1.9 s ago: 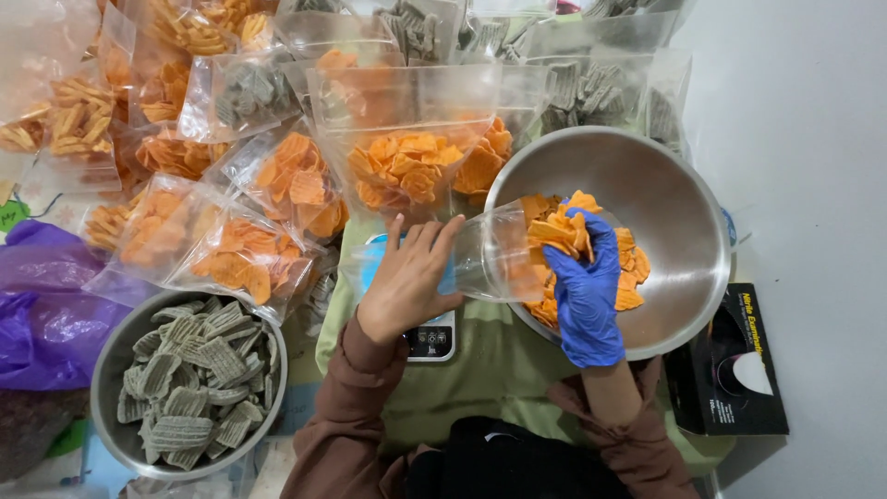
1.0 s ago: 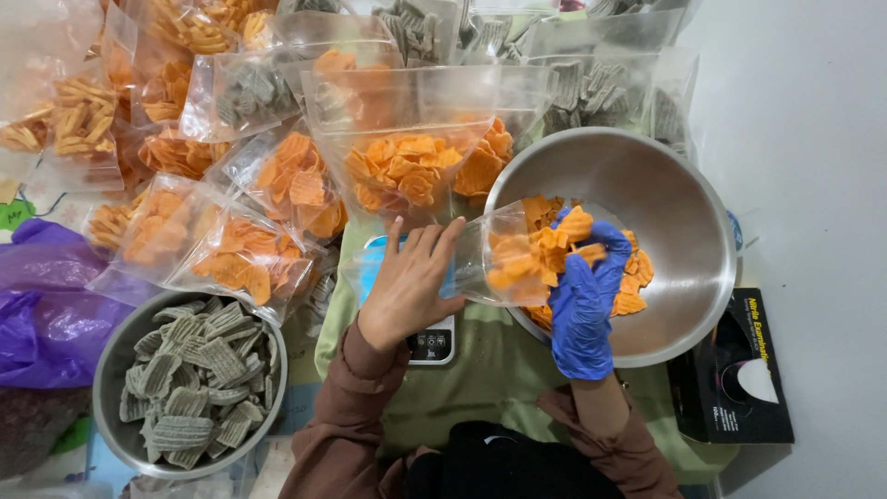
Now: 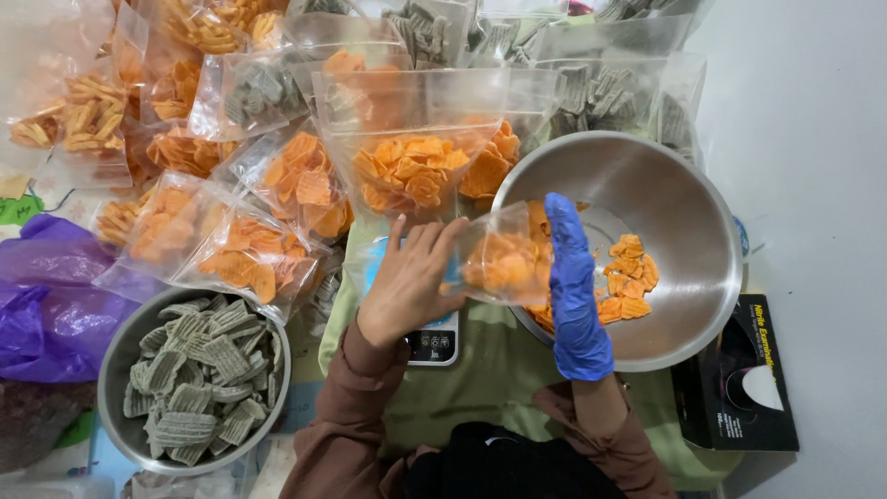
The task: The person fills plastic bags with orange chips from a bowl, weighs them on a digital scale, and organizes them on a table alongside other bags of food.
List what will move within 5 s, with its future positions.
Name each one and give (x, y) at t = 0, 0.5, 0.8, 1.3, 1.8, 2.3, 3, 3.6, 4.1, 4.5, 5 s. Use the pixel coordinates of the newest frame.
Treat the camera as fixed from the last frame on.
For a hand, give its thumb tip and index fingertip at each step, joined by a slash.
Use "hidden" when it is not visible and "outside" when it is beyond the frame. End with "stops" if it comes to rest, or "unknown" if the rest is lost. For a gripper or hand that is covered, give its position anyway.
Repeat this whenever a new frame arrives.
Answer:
clear plastic zip bag: (480, 258) (466, 235) (469, 251) (464, 257) stops
handful of orange chips: (504, 263) (478, 229) (483, 251) (480, 257) stops
left hand: (459, 300)/(464, 221) (447, 279)/(437, 200) (444, 296)/(448, 217) stops
right hand: (555, 247)/(555, 200) (529, 303)/(522, 264) (540, 307)/(529, 265) (528, 256)/(538, 202) (516, 309)/(509, 247) (533, 318)/(513, 272) (587, 334)/(585, 327) (575, 266)/(599, 183) (563, 266)/(558, 211) (558, 258)/(549, 213) (555, 264)/(536, 211)

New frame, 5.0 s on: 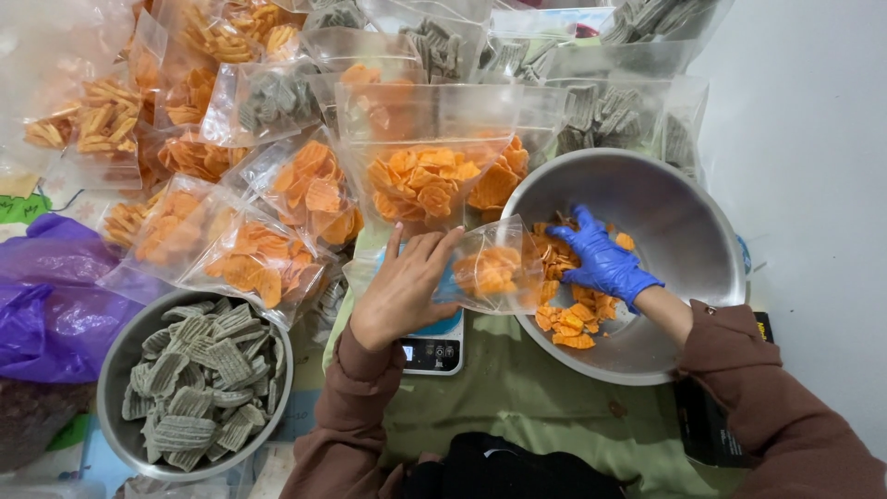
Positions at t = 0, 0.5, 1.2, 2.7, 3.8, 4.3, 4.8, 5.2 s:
clear plastic zip bag: (474, 269) (473, 270) (473, 269) (483, 283) stops
handful of orange chips: (489, 270) (489, 271) (489, 270) (499, 286) hidden hidden hidden hidden
handful of orange chips: hidden (565, 250) (565, 249) (591, 259) (563, 275) (549, 284) (533, 286) (523, 289)
left hand: (452, 310)/(459, 233) (451, 310)/(460, 233) (453, 310)/(459, 233) (463, 325)/(470, 246) stops
right hand: (562, 278)/(544, 225) (564, 283)/(541, 231) (572, 266)/(562, 233) (599, 269)/(632, 251) (586, 270)/(605, 259) (577, 272)/(585, 271) (562, 266)/(571, 245) (565, 271)/(557, 246)

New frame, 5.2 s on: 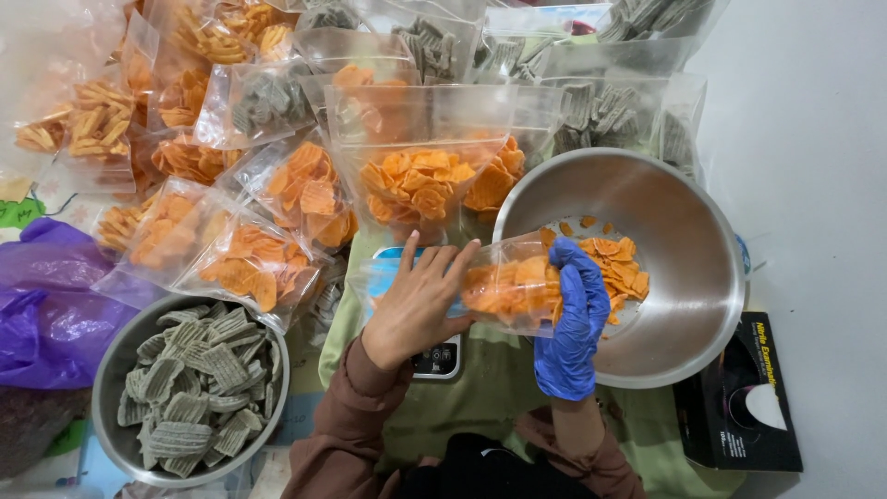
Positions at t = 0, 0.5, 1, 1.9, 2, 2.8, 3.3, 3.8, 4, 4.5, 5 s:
clear plastic zip bag: (485, 286) (481, 287) (496, 280) (476, 237) (476, 248) (479, 258) (499, 250) (487, 256) (478, 253) stops
handful of orange chips: (524, 287) (510, 287) (527, 281) (473, 237) (472, 258) hidden hidden hidden hidden hidden hidden
left hand: (466, 320)/(476, 246) (460, 321)/(477, 252) (469, 320)/(484, 246) (474, 284)/(451, 194) (471, 290)/(461, 205) (474, 299)/(483, 214) (457, 297)/(468, 206) (448, 295)/(464, 231) (435, 290)/(451, 234) (432, 292)/(446, 227) (434, 298)/(443, 229)
right hand: (566, 268)/(558, 243) (569, 252)/(562, 220) (582, 259)/(586, 221) (575, 260)/(561, 222) (569, 261)/(562, 223) (522, 288)/(533, 279) (548, 280)/(557, 279) (569, 273)/(572, 267) (570, 274)/(573, 269) (568, 279)/(589, 287) (583, 269)/(590, 278)

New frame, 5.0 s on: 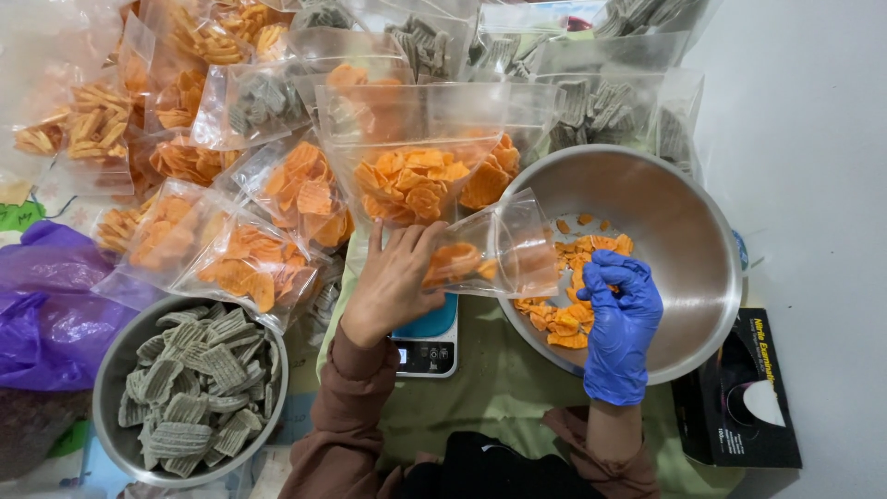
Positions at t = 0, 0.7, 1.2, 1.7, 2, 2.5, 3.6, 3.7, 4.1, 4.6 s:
right hand: (584, 266)/(590, 275) (603, 262)/(597, 262) (591, 262)/(587, 263) (585, 266)/(579, 268) stops

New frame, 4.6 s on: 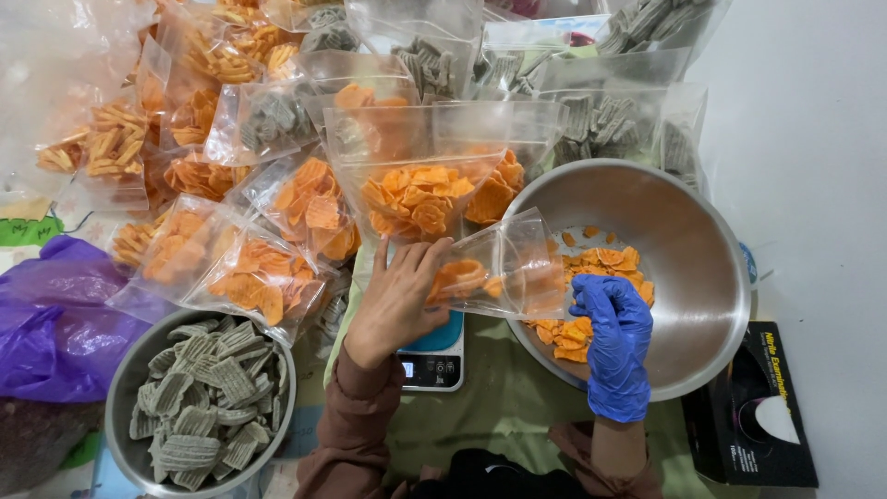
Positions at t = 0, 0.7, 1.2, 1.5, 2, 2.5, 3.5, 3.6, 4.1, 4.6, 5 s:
handful of orange chips: hidden hidden hidden (591, 243) (557, 304) (559, 309) (553, 306) (553, 306) (556, 301) (589, 252) (603, 264)
right hand: (583, 280)/(580, 284) (566, 353)/(551, 323) (606, 311)/(611, 292) (588, 273)/(611, 223) (529, 339)/(540, 263) (515, 338)/(520, 268) (518, 307)/(509, 275) (518, 307)/(509, 274) (522, 293)/(517, 269) (590, 243)/(592, 222) (619, 259)/(636, 237)

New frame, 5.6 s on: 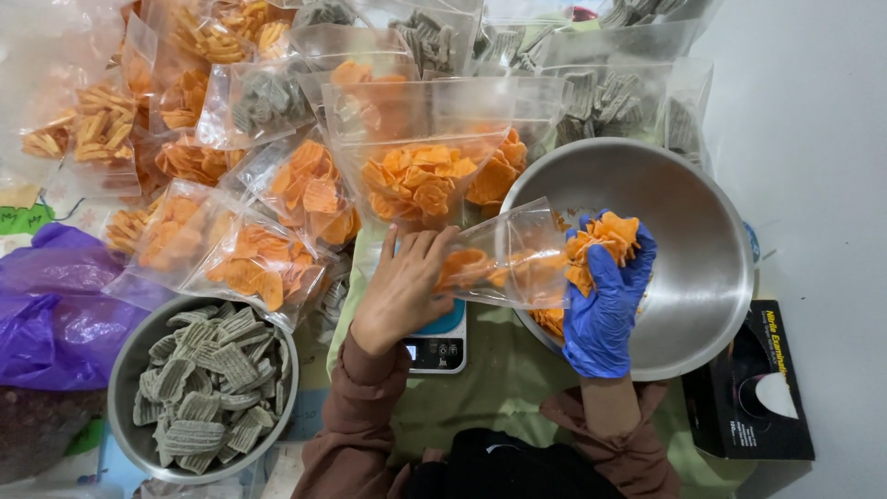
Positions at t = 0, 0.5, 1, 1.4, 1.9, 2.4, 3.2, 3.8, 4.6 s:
handful of orange chips: (599, 248) (582, 248) (564, 258) (560, 262) (540, 269) (531, 262) (525, 249) (510, 257) (500, 274)
left hand: (443, 302)/(455, 232) (443, 300)/(455, 232) (444, 301)/(457, 233) (443, 301)/(458, 233) (445, 304)/(461, 235) (441, 298)/(455, 235) (447, 293)/(453, 228) (467, 292)/(475, 208) (450, 299)/(480, 225)
right hand: (592, 249)/(631, 228) (572, 252)/(602, 229) (584, 252)/(600, 235) (608, 246)/(600, 235) (594, 259)/(565, 230) (573, 239)/(575, 195) (598, 246)/(575, 220) (568, 273)/(552, 243) (550, 271)/(541, 250)

